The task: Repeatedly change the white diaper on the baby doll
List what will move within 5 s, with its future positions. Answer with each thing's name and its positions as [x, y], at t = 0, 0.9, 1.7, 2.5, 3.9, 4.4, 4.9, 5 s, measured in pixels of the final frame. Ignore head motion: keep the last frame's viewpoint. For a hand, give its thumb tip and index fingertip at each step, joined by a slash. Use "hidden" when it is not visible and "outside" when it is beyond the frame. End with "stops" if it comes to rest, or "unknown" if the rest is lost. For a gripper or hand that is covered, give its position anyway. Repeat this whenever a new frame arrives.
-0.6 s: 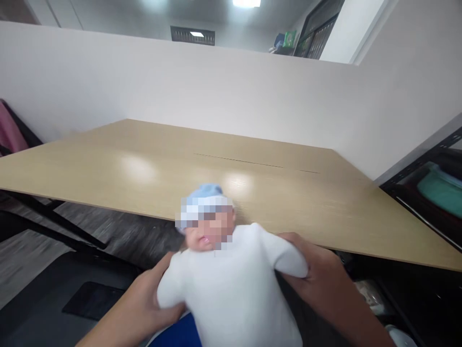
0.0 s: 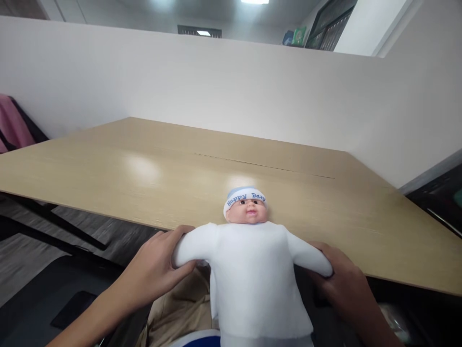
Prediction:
baby doll in white outfit: [258, 304] [249, 180] [248, 160] [247, 155] stops
white diaper: hidden hidden hidden [236, 273] hidden [241, 286] stops
left hand: [194, 258]/[198, 236] [222, 165]/[216, 163] [217, 154]/[213, 148] [198, 164]/[198, 157] unknown
right hand: [305, 260]/[304, 250] [274, 179]/[281, 181] [272, 162]/[277, 162] [269, 196]/[279, 181] unknown

